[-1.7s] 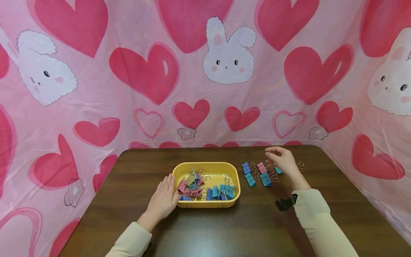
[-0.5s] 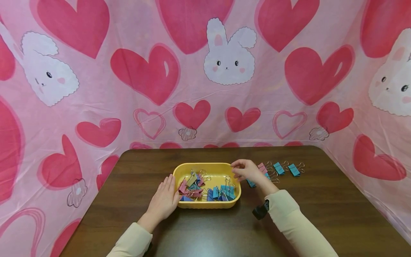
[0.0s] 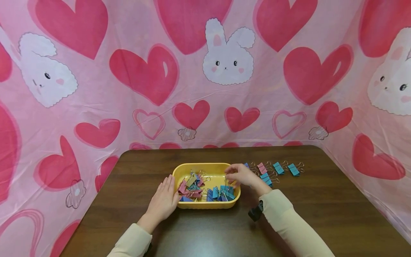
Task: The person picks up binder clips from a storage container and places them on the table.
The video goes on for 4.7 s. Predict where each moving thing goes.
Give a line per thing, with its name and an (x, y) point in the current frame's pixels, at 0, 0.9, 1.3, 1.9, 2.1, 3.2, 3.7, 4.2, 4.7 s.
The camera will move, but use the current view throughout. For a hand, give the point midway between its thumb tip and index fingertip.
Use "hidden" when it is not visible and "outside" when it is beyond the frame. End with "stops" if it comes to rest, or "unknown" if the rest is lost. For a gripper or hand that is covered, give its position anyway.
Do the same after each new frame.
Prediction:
teal binder clip: (227, 189) (225, 189) (224, 189) (223, 182) (223, 179) (244, 165) (262, 165) (278, 167) (284, 174)
right hand: (226, 176) (223, 183) (224, 184) (225, 176) (226, 173) (252, 154) (271, 154) (289, 157) (294, 164)

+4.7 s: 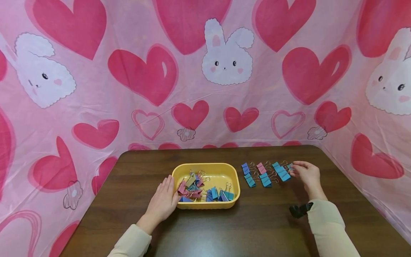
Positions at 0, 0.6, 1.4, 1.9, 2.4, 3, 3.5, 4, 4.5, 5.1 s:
right hand: (293, 164) (297, 170) (297, 166) (284, 153) (262, 149) (240, 161) (224, 175) (216, 185) (213, 188) (214, 192)

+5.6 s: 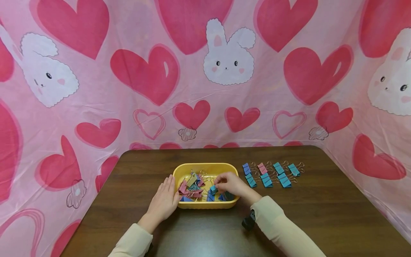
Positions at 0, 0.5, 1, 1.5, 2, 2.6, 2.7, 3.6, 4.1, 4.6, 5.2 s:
teal binder clip: (213, 190) (216, 176) (223, 170) (236, 163) (250, 158) (272, 156) (277, 156) (302, 175) (302, 183) stops
right hand: (215, 188) (219, 176) (229, 166) (242, 156) (258, 150) (282, 147) (286, 148) (314, 168) (315, 176) (314, 179) (317, 167)

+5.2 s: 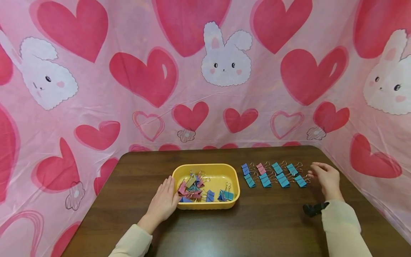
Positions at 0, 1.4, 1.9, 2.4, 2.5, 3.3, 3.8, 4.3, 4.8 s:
blue binder clip: (210, 196) (210, 196) (210, 196) (210, 196) (210, 196) (210, 196) (209, 197) (211, 187) (217, 180)
right hand: (314, 164) (252, 153) (225, 169) (211, 181) (209, 182) (202, 194) (204, 193) (212, 183) (222, 176)

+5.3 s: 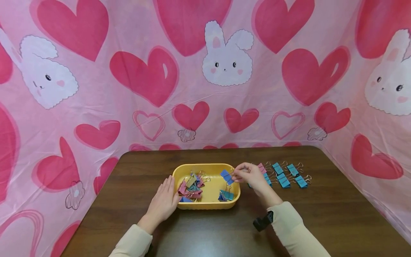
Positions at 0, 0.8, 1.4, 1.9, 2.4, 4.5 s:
blue binder clip: (227, 177) (245, 177) (251, 187) (253, 193) stops
right hand: (235, 173) (254, 173) (260, 184) (262, 188) (262, 189) (229, 177)

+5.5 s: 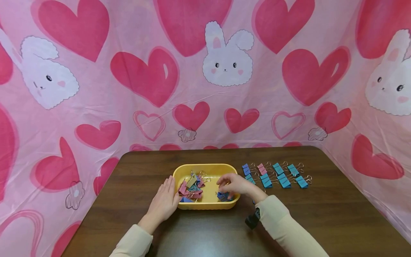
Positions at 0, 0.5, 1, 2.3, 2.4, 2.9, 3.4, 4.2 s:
blue binder clip: (222, 196) (223, 198) (224, 198) (226, 192) (226, 190) (230, 185) (236, 180) (252, 179)
right hand: (219, 189) (214, 196) (213, 195) (216, 183) (218, 181) (225, 176) (235, 171) (258, 172)

